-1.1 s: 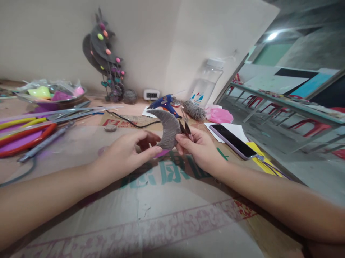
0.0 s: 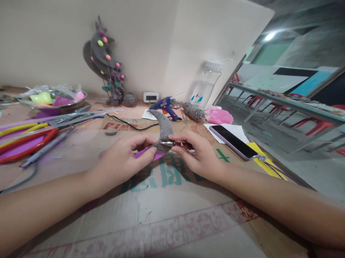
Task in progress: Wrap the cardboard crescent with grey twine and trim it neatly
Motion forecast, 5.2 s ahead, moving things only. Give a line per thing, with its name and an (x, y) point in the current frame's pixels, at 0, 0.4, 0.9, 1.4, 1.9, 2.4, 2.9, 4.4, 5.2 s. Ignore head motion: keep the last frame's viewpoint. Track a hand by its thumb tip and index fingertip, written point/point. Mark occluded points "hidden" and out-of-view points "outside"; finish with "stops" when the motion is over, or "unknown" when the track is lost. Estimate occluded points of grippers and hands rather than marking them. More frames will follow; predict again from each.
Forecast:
grey twine-wrapped crescent: (165, 130) (167, 130) (166, 131) (167, 131) (167, 132) (167, 130) (170, 134) (161, 141) (160, 136)
small metal thread snips: (174, 144) (175, 145) (175, 145) (175, 146) (174, 147) (174, 144) (185, 135) (179, 141) (179, 148)
left hand: (156, 150)/(160, 152) (156, 151)/(161, 154) (156, 151)/(158, 154) (155, 151)/(158, 154) (156, 153)/(158, 156) (156, 151)/(160, 155) (164, 155)/(166, 153) (163, 156)/(153, 164) (160, 148)/(151, 160)
right hand: (173, 148)/(169, 139) (175, 148)/(170, 142) (174, 149)/(169, 143) (174, 148)/(169, 143) (172, 150)/(168, 143) (173, 148)/(171, 139) (174, 137)/(178, 145) (169, 142)/(177, 151) (168, 149)/(171, 155)

